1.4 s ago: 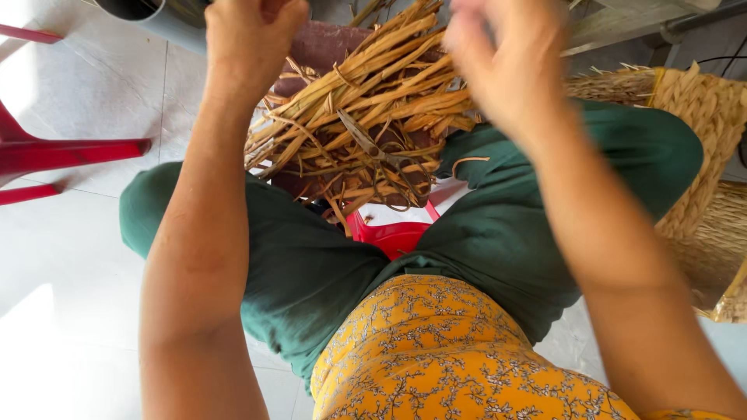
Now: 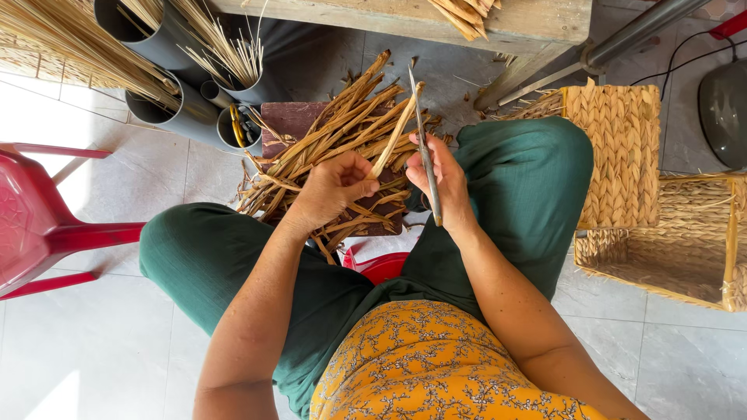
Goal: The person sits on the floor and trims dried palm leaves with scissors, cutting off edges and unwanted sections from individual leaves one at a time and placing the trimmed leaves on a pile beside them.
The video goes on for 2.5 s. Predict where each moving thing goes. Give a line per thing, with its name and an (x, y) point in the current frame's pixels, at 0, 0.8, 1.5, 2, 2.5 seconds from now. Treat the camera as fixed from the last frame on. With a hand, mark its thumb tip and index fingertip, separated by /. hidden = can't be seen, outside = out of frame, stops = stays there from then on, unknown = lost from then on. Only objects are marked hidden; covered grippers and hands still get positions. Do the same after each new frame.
large metal scissors: (425, 149) (411, 153) (454, 140) (461, 134) (459, 135)
short pale dried leaf strip: (393, 135) (394, 131) (373, 141) (358, 148) (380, 159)
long tan dried leaf strip: hidden hidden hidden (391, 134) (418, 164)
left hand: (377, 183)/(373, 174) (392, 150)/(395, 137) (363, 144)/(352, 135) (373, 167)/(374, 153) (395, 181)/(398, 171)
right hand: (406, 173)/(414, 139) (393, 176)/(407, 146) (442, 147)/(435, 137) (431, 150)/(443, 129) (423, 157)/(438, 131)

